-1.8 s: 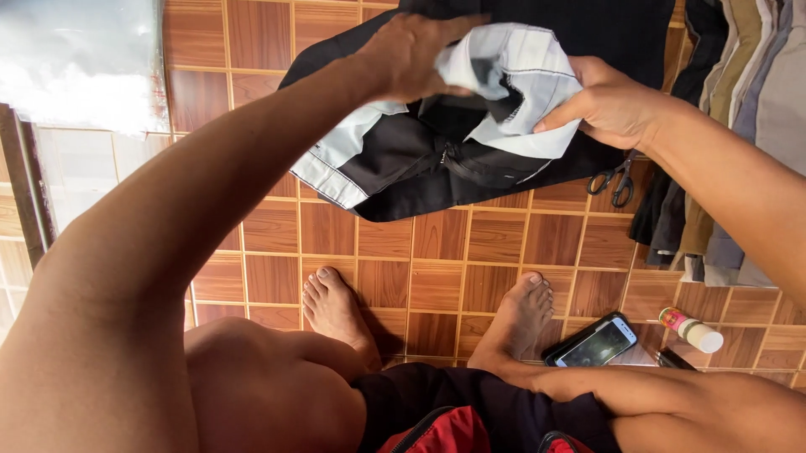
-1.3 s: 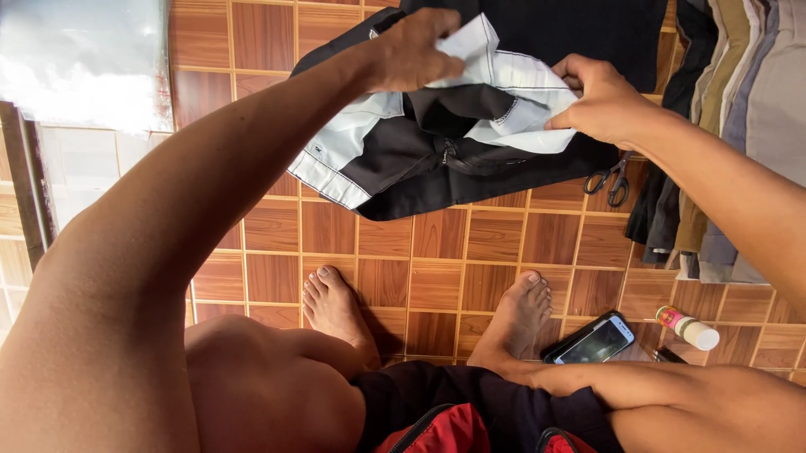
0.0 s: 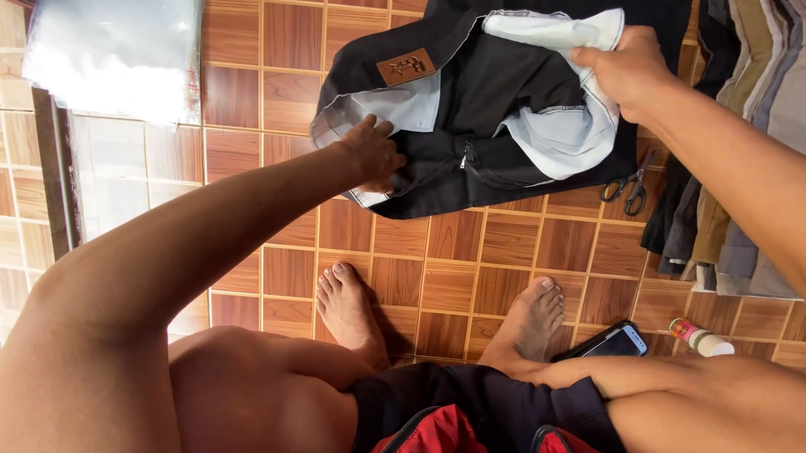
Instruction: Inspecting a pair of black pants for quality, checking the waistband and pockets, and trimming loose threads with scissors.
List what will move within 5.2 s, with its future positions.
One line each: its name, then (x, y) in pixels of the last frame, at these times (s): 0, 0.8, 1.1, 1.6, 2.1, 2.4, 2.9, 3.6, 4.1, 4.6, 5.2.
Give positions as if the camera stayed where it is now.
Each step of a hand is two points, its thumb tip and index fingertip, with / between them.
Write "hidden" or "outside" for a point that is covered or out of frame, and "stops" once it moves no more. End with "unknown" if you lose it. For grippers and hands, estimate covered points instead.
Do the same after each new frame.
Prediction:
black pants with white lining: (469, 107) (465, 106) (463, 101) (475, 112) (472, 110) (476, 97) (472, 94) (474, 89) (467, 87) (460, 97) (469, 98)
left hand: (390, 190)/(390, 161) (463, 148)/(464, 117) (456, 152)/(459, 130) (467, 138)/(478, 94) (450, 138)/(447, 84) (440, 143)/(437, 120) (427, 120)/(422, 63) (452, 78)/(423, 7) (402, 92)/(404, 73) (429, 114)/(420, 80) (446, 130)/(447, 88)
right hand: (582, 56)/(584, 52) (582, 30)/(585, 3) unknown

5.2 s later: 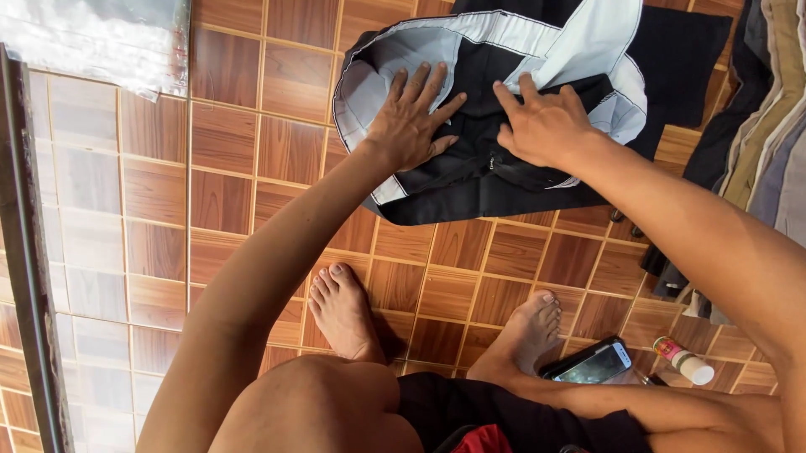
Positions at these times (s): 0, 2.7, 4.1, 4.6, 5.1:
black pants with white lining: (481, 107) (490, 119) (488, 113) (500, 115) (498, 116)
right hand: (509, 128)/(502, 82) (558, 118)/(553, 109) (551, 131)/(527, 91) (556, 90)/(569, 44) (549, 90)/(553, 68)

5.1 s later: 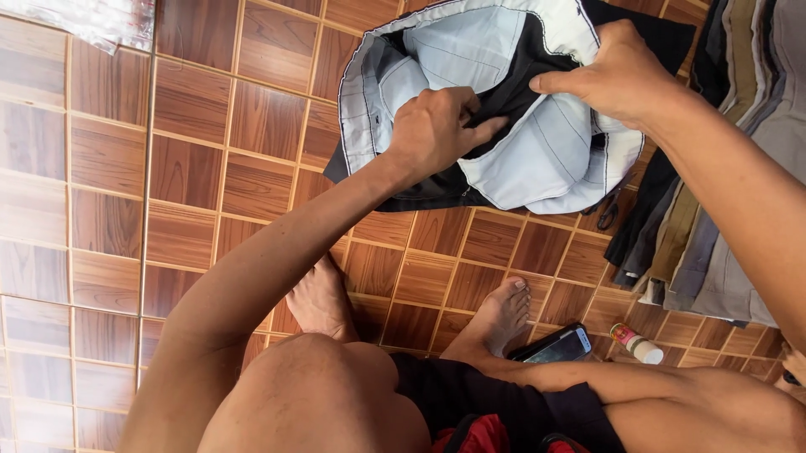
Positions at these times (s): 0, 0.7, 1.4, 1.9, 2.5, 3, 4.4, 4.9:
left hand: (491, 121)/(470, 118) (515, 107)/(488, 93) (518, 80)/(512, 82) (522, 78)/(521, 92) (515, 76)/(511, 90) (525, 117)/(514, 98) (528, 82)/(514, 93) (511, 122)/(488, 111)
right hand: (542, 85)/(547, 64) (572, 43)/(553, 36) (568, 59)/(555, 32) (554, 72)/(547, 65) (560, 57)/(551, 47) (554, 95)/(550, 64) (562, 90)/(545, 73) (555, 111)/(569, 62)

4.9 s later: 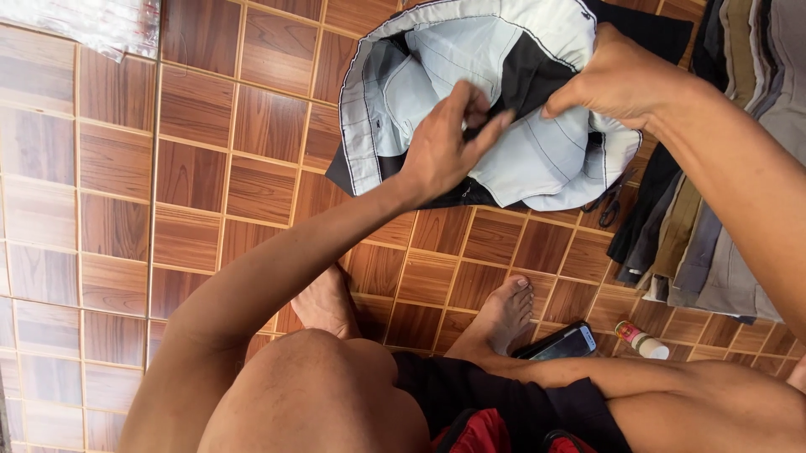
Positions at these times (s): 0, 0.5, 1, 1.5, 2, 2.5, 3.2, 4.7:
left hand: (504, 121)/(481, 110) (499, 186)/(504, 163) (489, 139)/(484, 108) (484, 114)/(481, 131) (480, 107)/(477, 127) (503, 123)/(490, 102) (493, 112)/(499, 106) (518, 111)/(512, 101)
right hand: (549, 108)/(562, 59) (539, 75)/(573, 58) (531, 95)/(572, 66) (549, 86)/(578, 67) (543, 83)/(566, 83) (526, 105)/(553, 82) (529, 108)/(549, 83) (536, 109)/(550, 91)

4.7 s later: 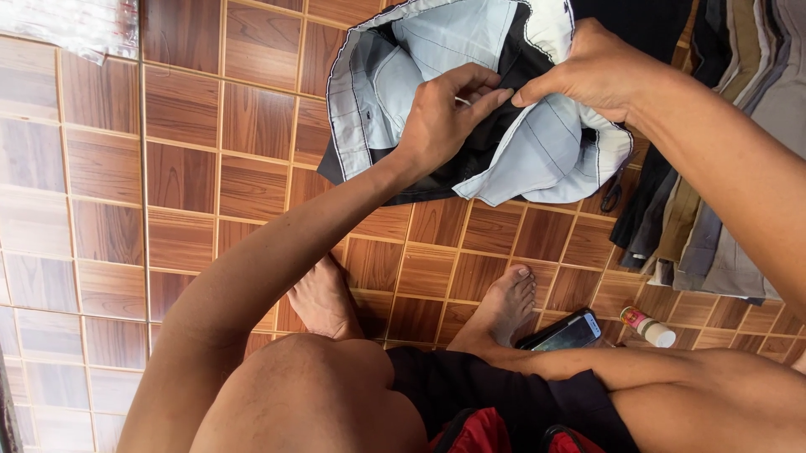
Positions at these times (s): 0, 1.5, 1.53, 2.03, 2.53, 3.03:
left hand: (503, 101)/(498, 90) (483, 100)/(484, 108) (481, 100)/(483, 107) (468, 89)/(472, 93) (479, 119)/(482, 111) (475, 115)/(475, 106)
right hand: (525, 97)/(539, 77) (521, 96)/(537, 73) (521, 96)/(538, 71) (522, 95)/(537, 54) (671, 17)/(645, 53) (590, 188)/(597, 207)

